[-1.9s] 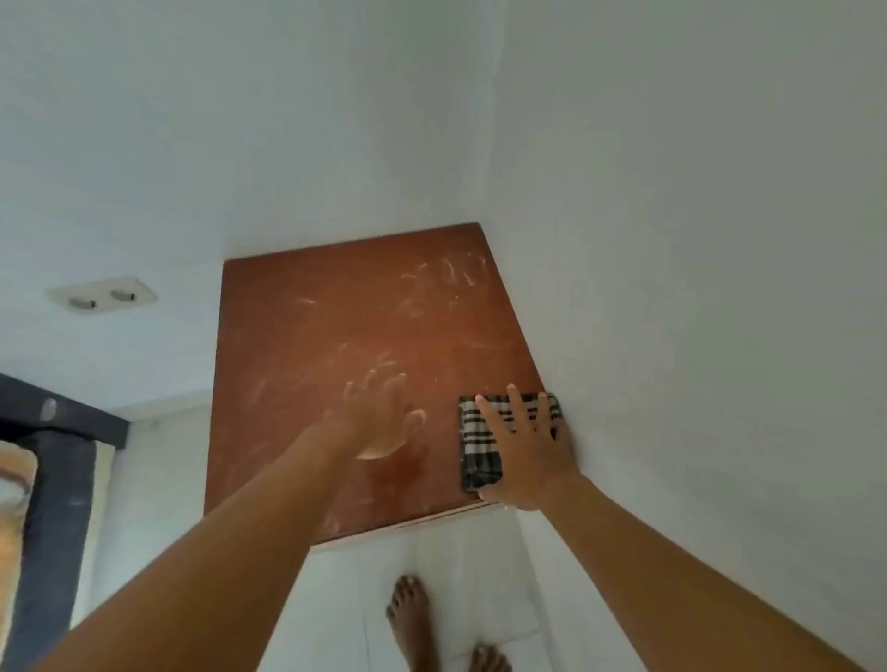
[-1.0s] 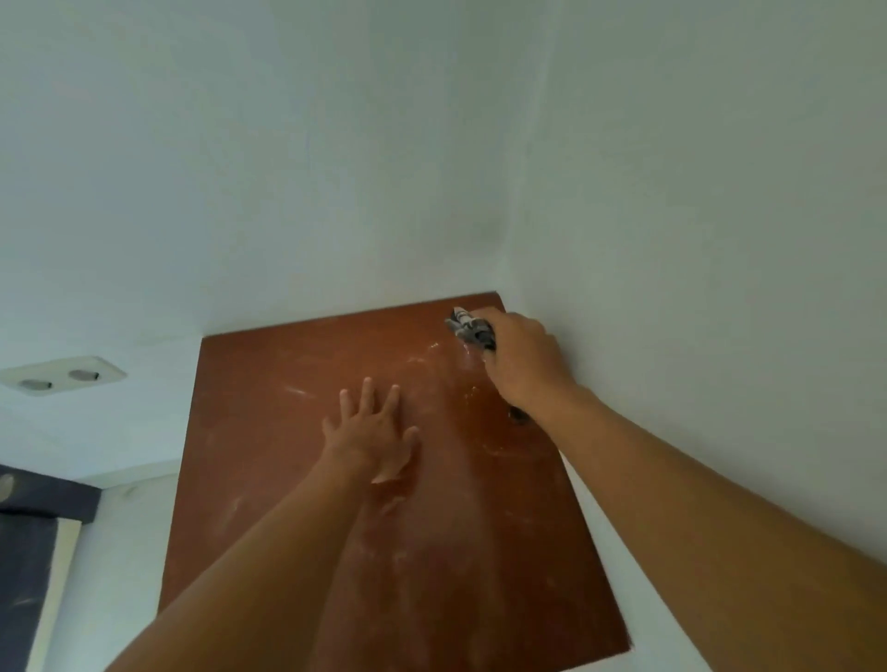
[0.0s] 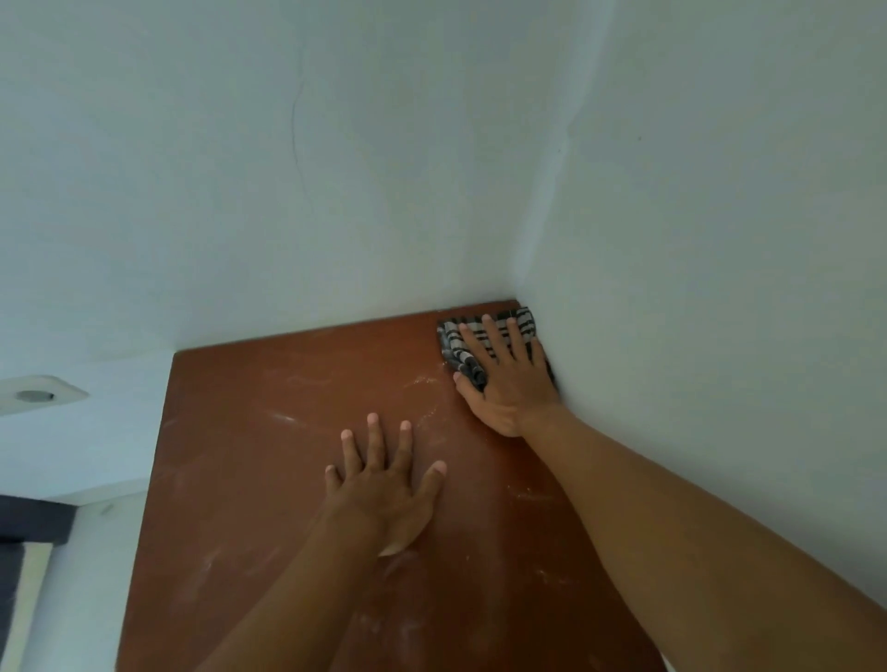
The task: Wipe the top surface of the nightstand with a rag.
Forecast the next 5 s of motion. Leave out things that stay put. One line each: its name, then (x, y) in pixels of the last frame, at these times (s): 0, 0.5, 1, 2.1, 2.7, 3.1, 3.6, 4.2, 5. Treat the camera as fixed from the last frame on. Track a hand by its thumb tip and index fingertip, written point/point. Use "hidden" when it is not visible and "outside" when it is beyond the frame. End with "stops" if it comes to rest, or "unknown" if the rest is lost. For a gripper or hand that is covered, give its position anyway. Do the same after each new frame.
black and white plaid rag: (488, 344) (533, 483) outside (411, 320) (441, 418) (484, 589) outside (361, 556) (345, 372)
left hand: (442, 463)/(406, 418) (442, 460)/(405, 420) (445, 454)/(402, 421) (374, 440)/(359, 401) (374, 431)/(360, 401) (381, 481)/(357, 439) (371, 613)/(336, 547) (277, 549)/(259, 496) (285, 502)/(277, 459)
right hand: (455, 374)/(468, 322) (492, 523)/(509, 450) outside/(571, 665) (408, 351)/(402, 300) (408, 462)/(423, 393) (449, 653)/(463, 552) outside (376, 603)/(375, 524) (306, 406)/(329, 353)

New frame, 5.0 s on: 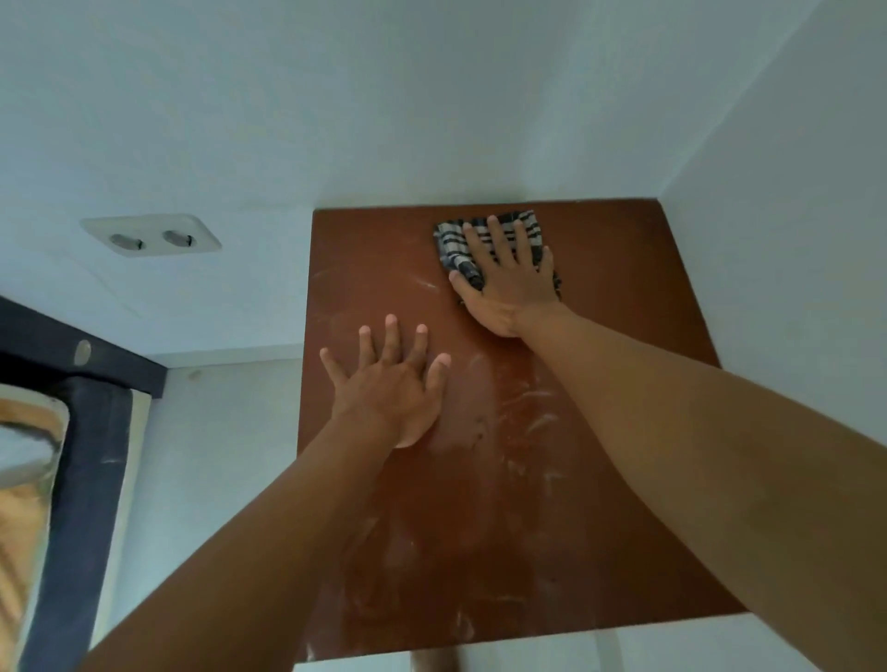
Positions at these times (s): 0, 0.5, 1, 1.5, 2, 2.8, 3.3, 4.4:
black and white plaid rag: (489, 247) (526, 420) (555, 611) outside (416, 244) (411, 266) (441, 455) (384, 528)
left hand: (444, 353)/(422, 319) (447, 355)/(419, 326) (424, 494)/(387, 439) (368, 501)/(325, 446) (349, 367)/(328, 326) (346, 362)/(329, 320) (340, 466)/(317, 418) (253, 489)/(236, 427)
right hand: (452, 274)/(470, 227) (484, 462)/(500, 389) outside/(541, 584) outside (418, 273)/(419, 218) (386, 298)/(395, 246) (413, 500)/(425, 425) (409, 572)/(377, 489)

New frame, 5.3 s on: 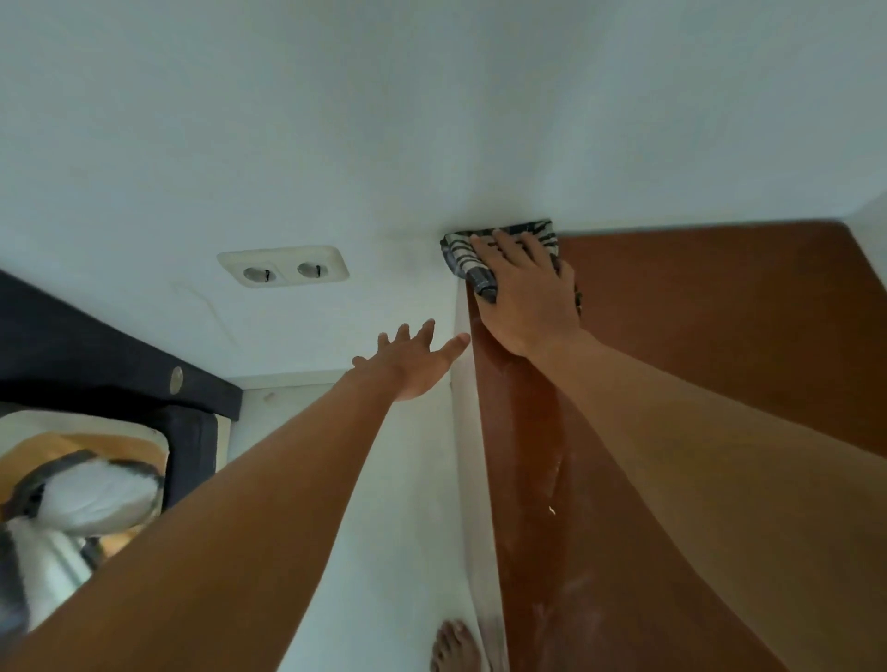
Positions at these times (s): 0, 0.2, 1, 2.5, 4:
black and white plaid rag: (499, 256) (499, 256) (519, 341) outside (493, 368)
left hand: (466, 336)/(428, 318) (465, 334)/(433, 320) (468, 337)/(439, 320) (516, 605)/(438, 541) (519, 637)/(450, 546)
right hand: (481, 285)/(478, 235) (480, 285)/(480, 232) (495, 376)/(495, 317) outside (477, 409)/(456, 353)

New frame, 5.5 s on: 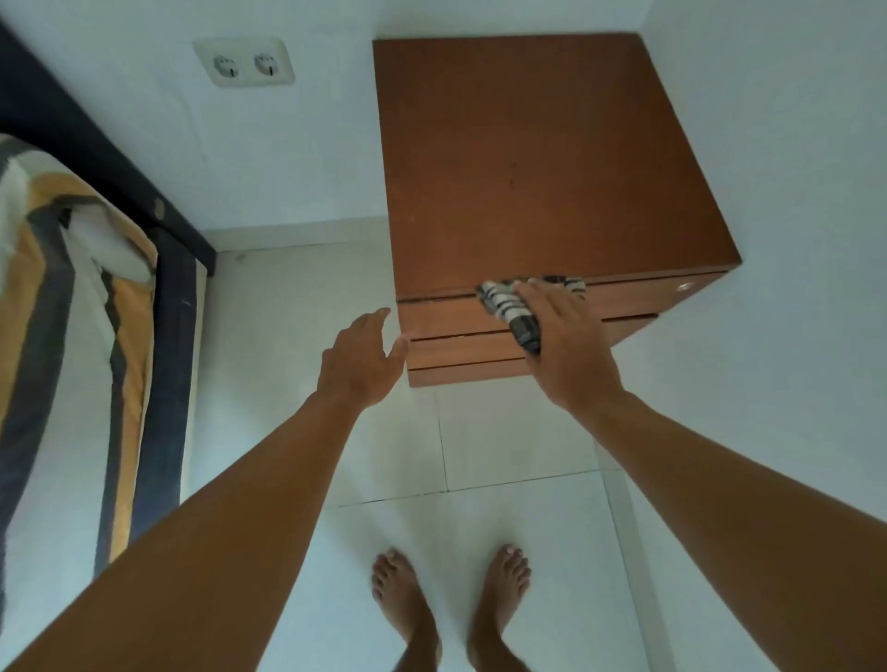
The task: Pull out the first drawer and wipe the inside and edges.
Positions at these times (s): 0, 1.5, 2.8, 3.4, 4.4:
black and white plaid rag: (521, 308) (590, 319) (581, 335) (416, 319) (597, 310)
wooden drawer with lock: (554, 305) (553, 308) (567, 325) (556, 325) (558, 329)
left hand: (403, 335)/(384, 308) (432, 295)/(398, 305) (424, 324)/(404, 329) (395, 369)/(397, 362) (421, 377)/(397, 320)
right hand: (525, 338)/(527, 288) (585, 343)/(604, 274) (586, 348)/(597, 281) (417, 360)/(407, 311) (598, 335)/(593, 290)

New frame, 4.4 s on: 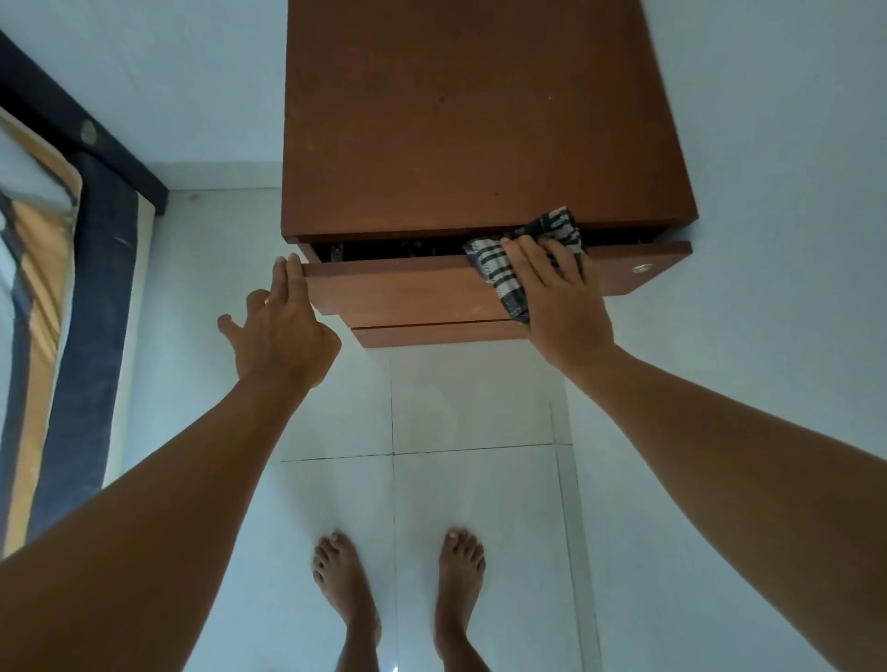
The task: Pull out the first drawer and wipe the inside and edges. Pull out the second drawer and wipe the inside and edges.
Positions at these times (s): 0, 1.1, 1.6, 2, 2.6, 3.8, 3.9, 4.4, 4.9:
black and white plaid rag: (521, 263) (628, 260) (541, 302) (517, 293) (507, 285) (474, 321) (471, 324) (478, 320) (480, 323)
wooden drawer with lock: (485, 285) (488, 281) (491, 281) (495, 275) (482, 258) (475, 255) stops
plain wooden drawer: (464, 317) (464, 317) (464, 317) (464, 317) (464, 317) (464, 317) (464, 317) (448, 309) (452, 310)
left hand: (312, 327)/(287, 261) (324, 320)/(291, 255) (337, 308)/(300, 245) (344, 266)/(317, 217) (331, 248)/(306, 214) (349, 299)/(301, 279) (349, 297)/(306, 282) (342, 279)/(320, 285) (341, 277)/(318, 282)
right hand: (520, 293)/(518, 240) (656, 285)/(659, 269) (556, 321)/(559, 232) (533, 309)/(540, 222) (521, 306)/(532, 219) (481, 339)/(491, 275) (479, 339)/(490, 276) (482, 342)/(499, 283) (490, 341)/(503, 282)

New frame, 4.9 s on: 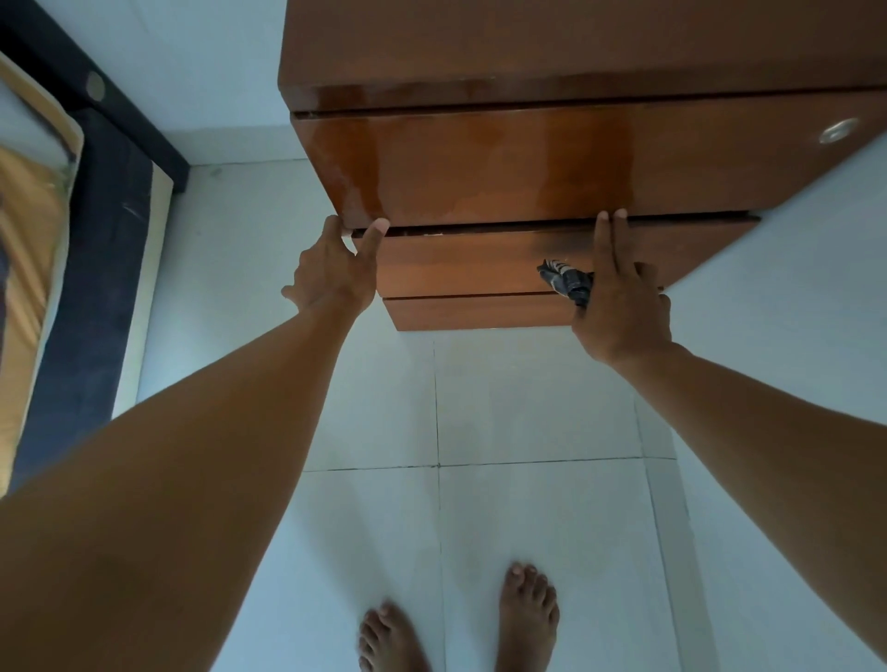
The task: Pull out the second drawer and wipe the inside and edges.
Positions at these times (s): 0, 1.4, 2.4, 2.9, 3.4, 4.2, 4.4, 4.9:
black and white plaid rag: (571, 283) (487, 277) (664, 264) (715, 257) (636, 342) (434, 280) (428, 309) (489, 287)
plain wooden drawer: (535, 260) (559, 287) (554, 290) (555, 291) (557, 295) (551, 309) (549, 320) (545, 321)
left hand: (380, 215)/(349, 230) (379, 301)/(365, 252) (371, 340)/(364, 267) (380, 338)/(365, 266) (387, 340)/(368, 267) (350, 324)/(371, 268) (352, 327)/(380, 273) (383, 310)/(384, 270)
right hand: (584, 308)/(610, 219) (505, 309)/(496, 250) (660, 296)/(665, 244) (724, 305)/(729, 250) (667, 375)/(662, 333) (435, 321)/(444, 258) (417, 342)/(419, 299) (456, 315)/(468, 281)

